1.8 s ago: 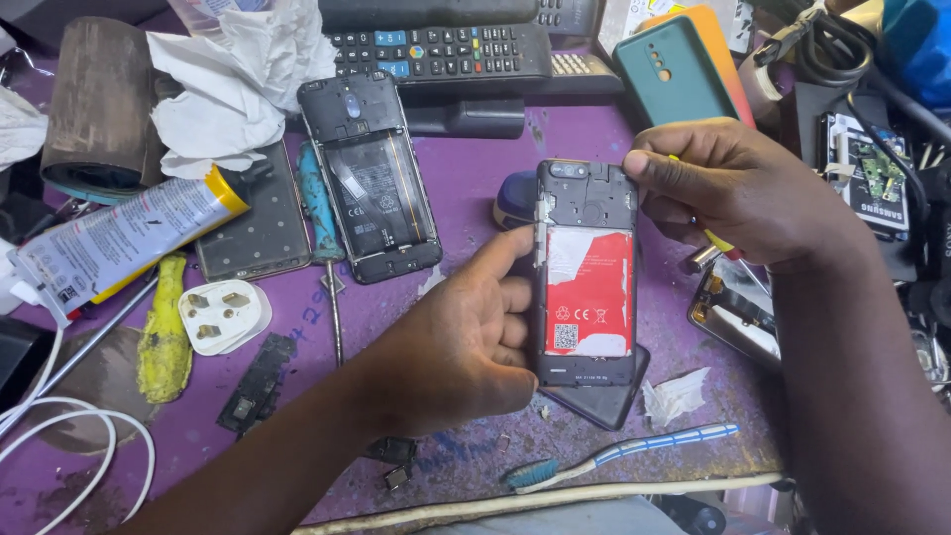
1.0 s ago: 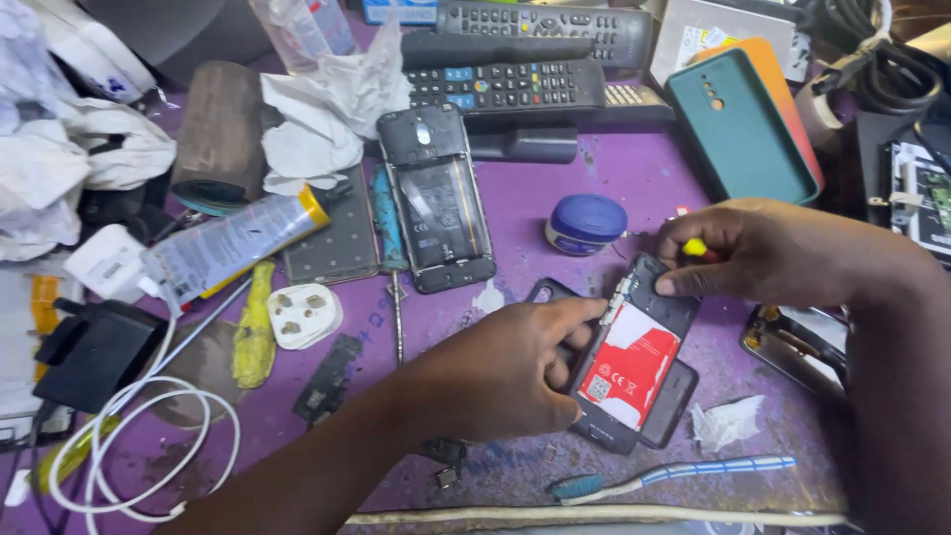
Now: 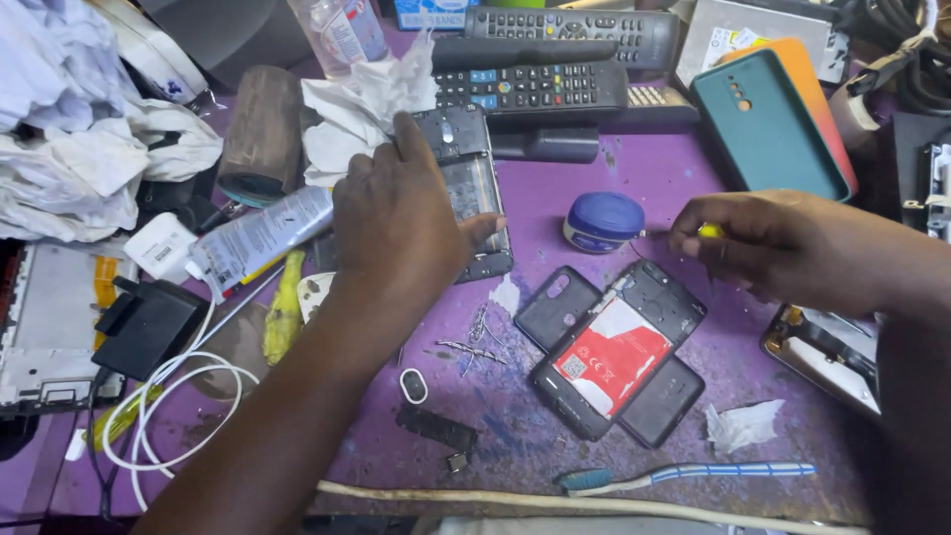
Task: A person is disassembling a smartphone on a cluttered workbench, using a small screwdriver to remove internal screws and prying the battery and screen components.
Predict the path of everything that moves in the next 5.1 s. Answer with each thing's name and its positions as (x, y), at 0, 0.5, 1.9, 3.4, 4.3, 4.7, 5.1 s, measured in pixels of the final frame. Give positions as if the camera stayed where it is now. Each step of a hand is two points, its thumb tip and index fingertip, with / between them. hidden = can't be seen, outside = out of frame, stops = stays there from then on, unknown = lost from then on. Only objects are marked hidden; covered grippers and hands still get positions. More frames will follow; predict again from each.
opened smartphone with black battery: (465, 190) (478, 170) (478, 143) (487, 159) stops
red and yellow screwdriver: (710, 233) (787, 227) (644, 244) (617, 264) (611, 252) stops
left hand: (497, 220)/(397, 115) (489, 172)/(475, 153) (428, 119)/(529, 128) (443, 137)/(512, 136) stops
right hand: (689, 251)/(699, 275) (771, 140)/(758, 188) (628, 273)/(674, 242) (628, 281)/(612, 263) (618, 268)/(610, 245) (618, 287)/(603, 246) (626, 265)/(602, 252)

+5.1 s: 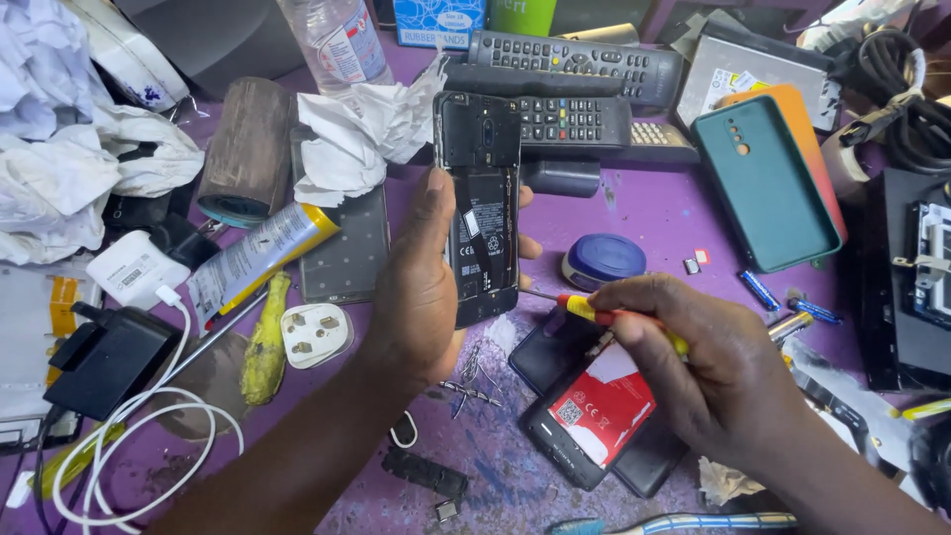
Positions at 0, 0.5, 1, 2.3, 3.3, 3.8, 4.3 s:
opened smartphone with black battery: (480, 208) (477, 206) (480, 207) (464, 207) (478, 236) (485, 235) (487, 235)
red and yellow screwdriver: (603, 315) (601, 312) (600, 314) (605, 303) (618, 329) (614, 335) (618, 328)
left hand: (437, 177)/(507, 177) (432, 176)/(508, 177) (439, 174)/(503, 177) (420, 175)/(495, 169) (432, 198)/(489, 184) (441, 200)/(499, 187) (445, 198)/(500, 193)
right hand: (623, 328)/(597, 308) (620, 332)/(599, 305) (624, 321)/(589, 313) (629, 300)/(605, 281) (628, 344)/(606, 308) (630, 334)/(592, 309) (605, 341)/(603, 312)

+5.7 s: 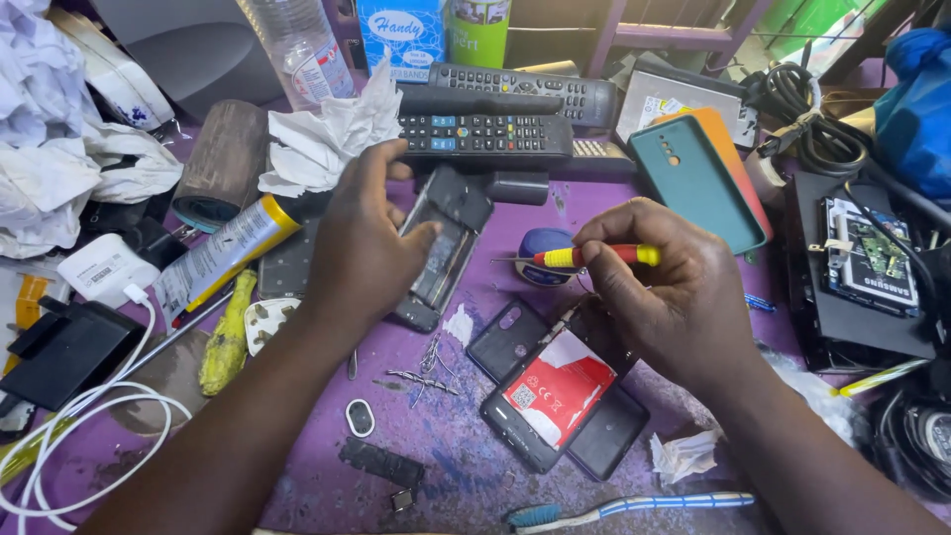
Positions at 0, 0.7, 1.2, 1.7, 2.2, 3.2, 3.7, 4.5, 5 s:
smartphone with red battery: (562, 383) (562, 383) (562, 383) (562, 383) (562, 383) (601, 364) (499, 245) (437, 213) (445, 214)
opened smartphone with black battery: (441, 248) (467, 232) stops
red and yellow screwdriver: (582, 257) (599, 241) (601, 242) (602, 242) (606, 239) (664, 188) (751, 144) (589, 270) (581, 280)
left hand: (436, 233)/(405, 148) (497, 266)/(510, 251) (496, 259)/(509, 251) (500, 257)/(510, 252) (495, 269)/(498, 234) (606, 437)/(568, 354) (492, 237)/(527, 194) (446, 219)/(473, 186) (473, 291)/(483, 199)
right hand: (591, 246)/(582, 258) (609, 226)/(603, 246) (611, 226)/(604, 246) (615, 226)/(605, 246) (618, 221)/(611, 241) (684, 170)/(676, 195) (776, 131)/(765, 146) (595, 278)/(603, 269) (585, 286)/(592, 281)

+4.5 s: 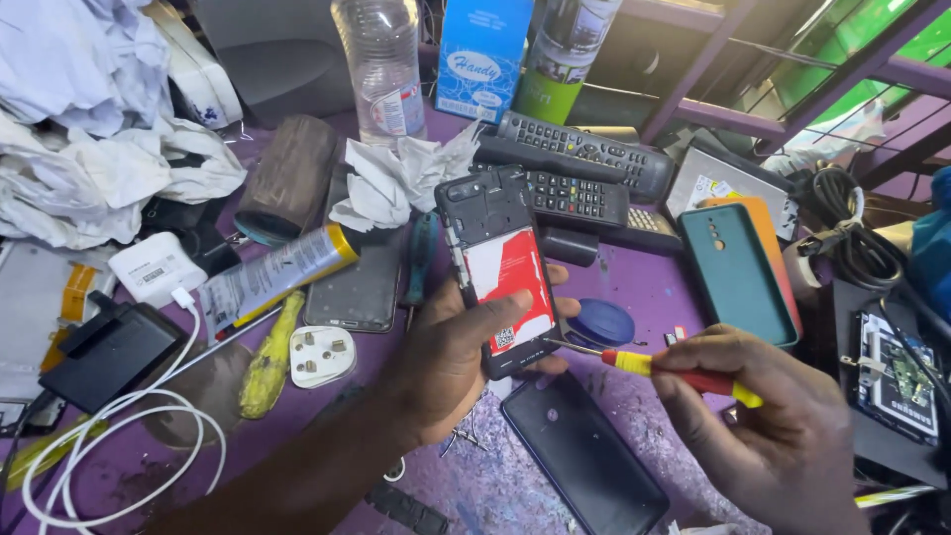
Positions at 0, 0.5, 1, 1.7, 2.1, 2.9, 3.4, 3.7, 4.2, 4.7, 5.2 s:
smartphone with red battery: (501, 272) (506, 270) (506, 268) (510, 267) (505, 270) (501, 275) (503, 279) (501, 280) (488, 271) (485, 264) (483, 263)
red and yellow screwdriver: (654, 367) (649, 380) (654, 382) (656, 384) (660, 388) (630, 405) (621, 406) (598, 409) (594, 394) (591, 398) (586, 398)
left hand: (526, 297)/(545, 257) (532, 363)/(554, 272) (531, 368)/(563, 272) (531, 365)/(562, 271) (522, 367)/(544, 252) (537, 350)/(538, 256) (525, 345)/(537, 260) (503, 279)/(541, 265) (490, 280)/(511, 246) (487, 276)/(513, 244) (486, 273)/(512, 245)
right hand: (660, 378)/(667, 369) (653, 389)/(659, 382) (658, 389)/(661, 385) (660, 391)/(659, 383) (667, 393)/(671, 390) (636, 407)/(636, 403) (624, 410)/(624, 405) (599, 427)/(601, 404) (613, 415)/(627, 395) (614, 418)/(622, 420) (606, 416)/(638, 432)

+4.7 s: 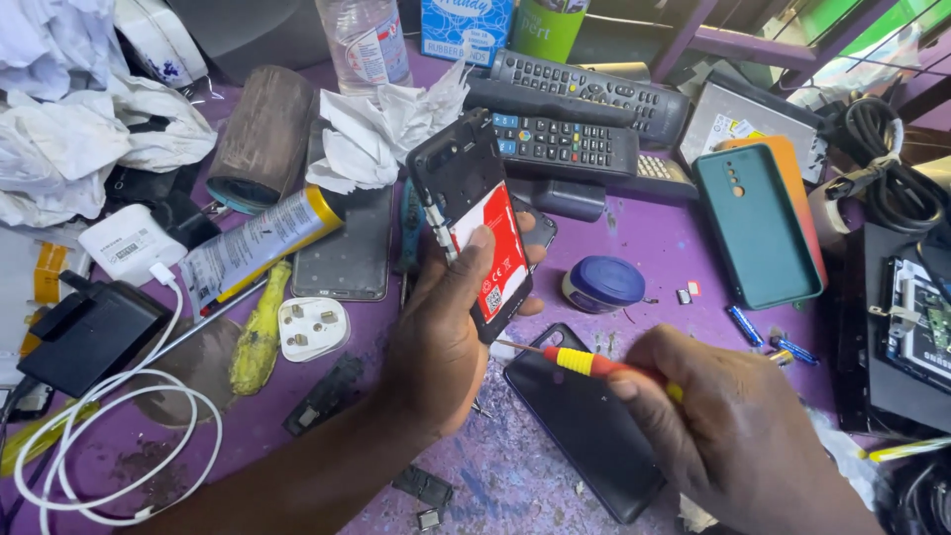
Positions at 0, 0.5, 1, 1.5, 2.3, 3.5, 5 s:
smartphone with red battery: (474, 226) (471, 224) (466, 221) (464, 220) (473, 226) (493, 250) (581, 295)
red and yellow screwdriver: (597, 366) (592, 366) (589, 369) (590, 363) (592, 365) (668, 367) (674, 358)
left hand: (478, 239)/(508, 202) (477, 236)/(506, 203) (470, 236)/(499, 195) (470, 236)/(499, 198) (475, 243)/(506, 204) (521, 272)/(534, 234) (610, 394)/(548, 222)
right hand: (622, 387)/(630, 387) (613, 384)/(648, 400) (608, 395)/(622, 374) (605, 396)/(611, 369) (612, 385)/(649, 400) (694, 355)/(697, 324) (620, 344)/(617, 356)

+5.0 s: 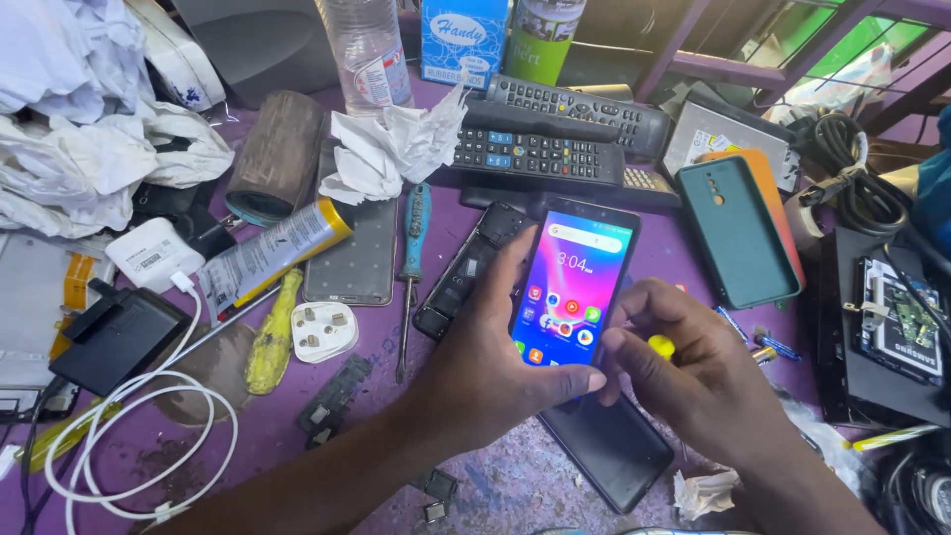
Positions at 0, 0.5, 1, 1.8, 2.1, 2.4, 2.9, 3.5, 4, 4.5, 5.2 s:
smartphone with red battery: (572, 291) (591, 286) (589, 276) (589, 267) (579, 257) (575, 248) (596, 271) stops
red and yellow screwdriver: (658, 348) (692, 319) (712, 334) (647, 412) (660, 380) (674, 378) (672, 374) (656, 385) (665, 381) stops
left hand: (601, 379)/(541, 228) (574, 388)/(548, 210) (573, 378)/(552, 211) (561, 378)/(548, 206) (568, 366)/(530, 204) (565, 358)/(525, 192) (570, 379)/(559, 207) (578, 385)/(564, 215) (564, 384)/(562, 213) stops
right hand: (609, 336)/(608, 349) (641, 300)/(635, 326) (651, 312)/(632, 289) (583, 426)/(559, 329) (585, 397)/(592, 289) (597, 389)/(597, 294) (598, 391)/(604, 284) (582, 407)/(587, 296) (592, 398)/(597, 287) (586, 404)/(593, 288) (588, 395)/(602, 281)

